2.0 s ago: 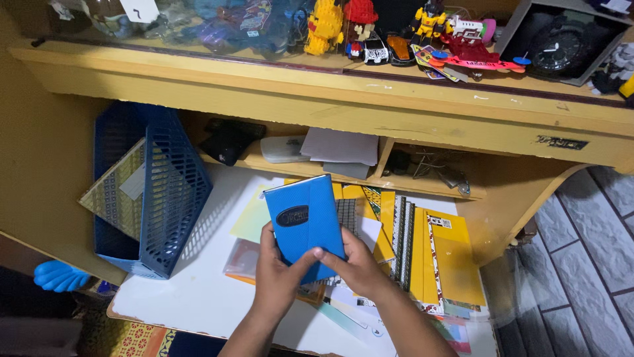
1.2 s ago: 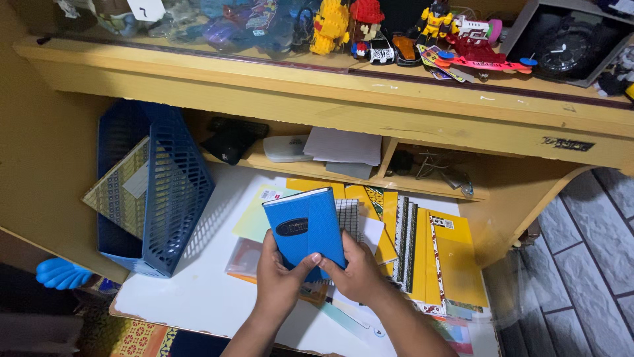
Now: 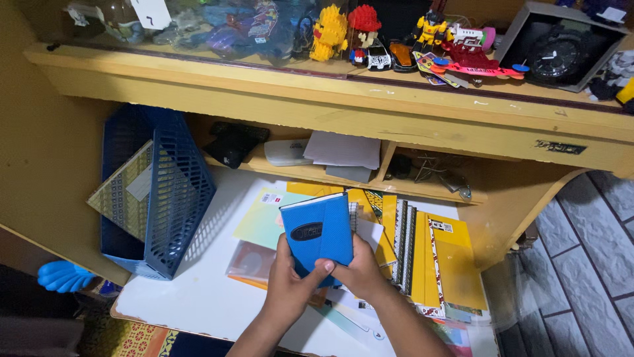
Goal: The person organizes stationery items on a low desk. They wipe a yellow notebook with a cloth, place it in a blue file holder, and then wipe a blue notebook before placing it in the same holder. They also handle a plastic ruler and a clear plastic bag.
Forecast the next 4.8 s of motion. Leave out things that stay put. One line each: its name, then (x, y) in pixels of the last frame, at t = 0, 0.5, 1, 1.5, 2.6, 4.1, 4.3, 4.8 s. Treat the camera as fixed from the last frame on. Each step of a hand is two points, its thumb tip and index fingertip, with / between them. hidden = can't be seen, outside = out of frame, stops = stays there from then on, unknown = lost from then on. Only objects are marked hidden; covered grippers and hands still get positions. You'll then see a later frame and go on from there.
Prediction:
blue notebook: (318, 238) (316, 238) (320, 239) (304, 233) (302, 233) (310, 238) stops
left hand: (331, 263)/(311, 233) (331, 262)/(310, 235) (323, 256)/(313, 237) (297, 246)/(297, 232) (299, 246)/(299, 228) (316, 257)/(299, 237) stops
right hand: (321, 262)/(325, 236) (318, 262)/(326, 236) (324, 260)/(330, 226) (315, 262)/(327, 225) (323, 256)/(320, 235) (320, 261)/(329, 221) stops

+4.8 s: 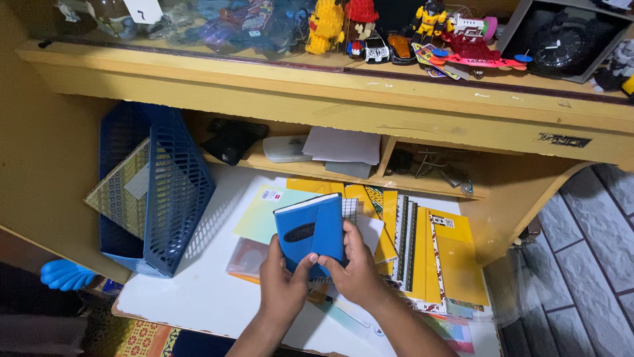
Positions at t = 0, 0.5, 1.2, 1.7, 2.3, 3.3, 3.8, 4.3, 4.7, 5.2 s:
blue notebook: (310, 236) (289, 230) (235, 243) (246, 233) (238, 238) (247, 234) (259, 232) (268, 219) (272, 230) (278, 257)
black and white checkered cloth: (350, 211) (350, 211) (350, 211) (317, 239) (315, 243) (306, 241) (372, 242) (274, 236) (263, 250) (283, 228)
left hand: (315, 254)/(301, 238) (297, 245)/(283, 223) (214, 258)/(229, 234) (227, 255)/(242, 228) (218, 262)/(236, 232) (225, 264)/(246, 233) (231, 249)/(264, 234) (229, 233)/(275, 220) (211, 243)/(277, 225) (227, 244)/(288, 234)
right hand: (319, 257)/(331, 222) (318, 253)/(332, 210) (304, 261)/(310, 227) (304, 226)/(310, 192) (312, 226)/(311, 211) (315, 266)/(303, 243) (367, 244)/(375, 218) (279, 260)/(252, 240) (277, 278)/(246, 263) (286, 252)/(262, 232)

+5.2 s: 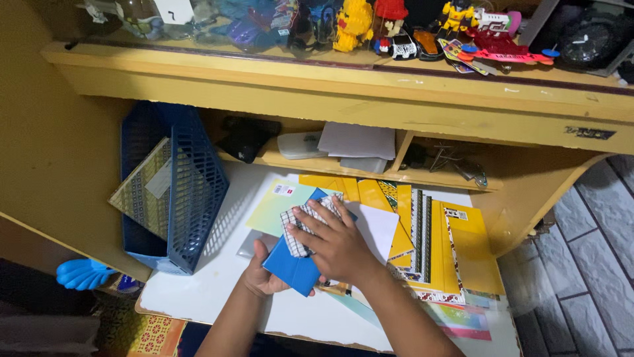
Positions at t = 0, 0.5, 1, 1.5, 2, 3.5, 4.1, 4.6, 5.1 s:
blue notebook: (302, 253) (301, 254) (301, 221) (286, 207) (277, 216) (296, 226) (265, 215) (283, 226) (282, 229)
black and white checkered cloth: (309, 224) (309, 226) (291, 240) (289, 242) (289, 241) (305, 239) (324, 235) (351, 232) (351, 232)
left hand: (252, 240)/(309, 230) (256, 241)/(317, 240) (245, 243)/(301, 219) (283, 230)/(294, 210) (266, 221)/(292, 210) (289, 259)/(295, 221) (259, 234)/(279, 212) (256, 234)/(294, 223) (257, 247)/(286, 216)
right hand: (312, 248)/(290, 228) (314, 250)/(290, 229) (302, 267)/(275, 248) (296, 261)/(288, 234) (291, 265)/(270, 245) (312, 257)/(288, 239) (316, 254)/(316, 226) (291, 255)/(304, 210) (294, 255)/(304, 211)

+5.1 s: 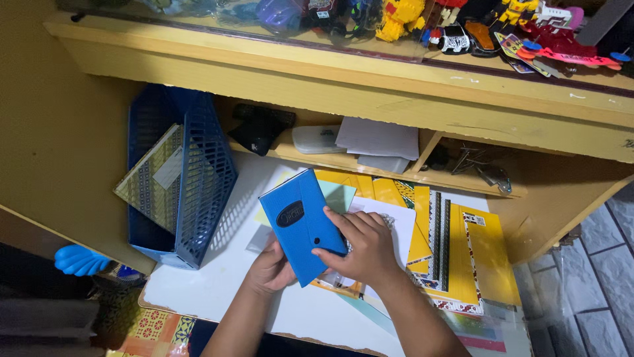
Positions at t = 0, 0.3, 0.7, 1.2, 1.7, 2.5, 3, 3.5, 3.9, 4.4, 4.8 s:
blue notebook: (302, 226) (300, 224) (315, 228) (521, 283) (468, 253) outside outside (44, 194) outside (124, 198) (152, 195)
yellow patterned notebook: (160, 178) (160, 178) (160, 178) (160, 178) (160, 178) (160, 178) (164, 182) (176, 175) (178, 180) (166, 178) (173, 170)
left hand: (277, 244)/(305, 211) (286, 241)/(311, 214) (298, 254)/(327, 226) (481, 311)/(493, 293) (439, 283)/(445, 257) (81, 230)/(47, 204) (154, 217)/(121, 198) (152, 212)/(142, 204) (151, 209)/(142, 204) (146, 206)/(142, 200) (160, 208)/(156, 199)
right hand: (314, 254)/(326, 209) (312, 255)/(324, 210) (330, 243)/(341, 203) (519, 306)/(529, 278) (475, 278)/(491, 246) (22, 177)/outside (38, 123)/outside (121, 136)/(88, 131) (129, 104)/(63, 95) (187, 166)/(150, 158) (185, 173)/(182, 160)

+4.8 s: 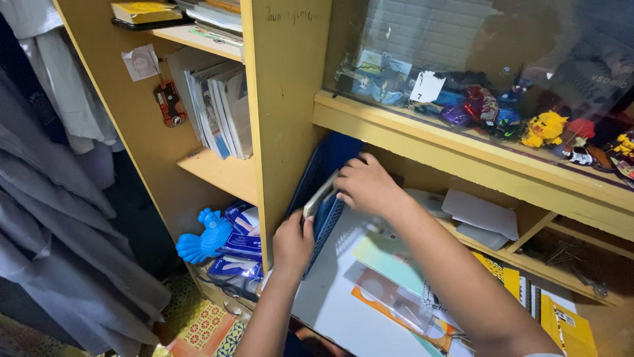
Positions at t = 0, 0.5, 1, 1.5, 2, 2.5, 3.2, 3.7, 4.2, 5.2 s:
white sheet of paper: (486, 303) (486, 303) (486, 303) (486, 303) (486, 303) (486, 303) (486, 303) (486, 303) (472, 274) (458, 311)
pastel green booklet: (388, 259) (388, 259) (388, 259) (388, 259) (388, 259) (388, 259) (388, 259) (388, 259) (427, 250) (576, 268)
clear plastic pouch with orange edge: (394, 300) (394, 300) (394, 300) (394, 300) (394, 300) (394, 300) (394, 300) (394, 300) (432, 276) (567, 295)
left hand: (309, 218)/(306, 212) (322, 222)/(320, 212) (315, 239)/(302, 214) (318, 265)/(314, 239) (431, 310)/(439, 289) outside/(530, 342) (449, 323)/(443, 280) (419, 325)/(436, 294) (417, 286)/(427, 264) (405, 340)/(416, 309)
right hand: (340, 199)/(341, 190) (362, 207)/(358, 194) (349, 235)/(348, 216) (407, 253)/(413, 235) outside outside outside outside/(566, 340) (509, 340)/(524, 319) (477, 341)/(491, 318)

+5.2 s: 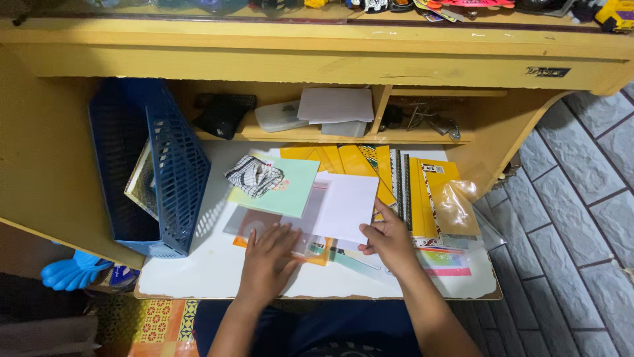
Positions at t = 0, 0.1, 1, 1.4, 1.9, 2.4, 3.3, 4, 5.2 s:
white sheet of paper: (345, 207) (344, 208) (351, 201) (301, 226) (310, 223) (325, 232) (325, 258) (344, 229) (393, 209)
left hand: (298, 263)/(297, 231) (295, 263)/(295, 234) (322, 263)/(315, 224) (264, 245)/(262, 235) (286, 244)/(290, 236) (301, 251)/(303, 246) (300, 253)/(303, 248) (320, 218)/(325, 213) (387, 209)/(378, 178)
right hand: (362, 228)/(373, 199) (361, 229)/(375, 199) (405, 223)/(408, 194) (385, 236)/(391, 201) (356, 242)/(354, 218) (358, 241)/(356, 226) (369, 238)/(357, 214) (374, 222)/(385, 186) (400, 211)/(419, 186)

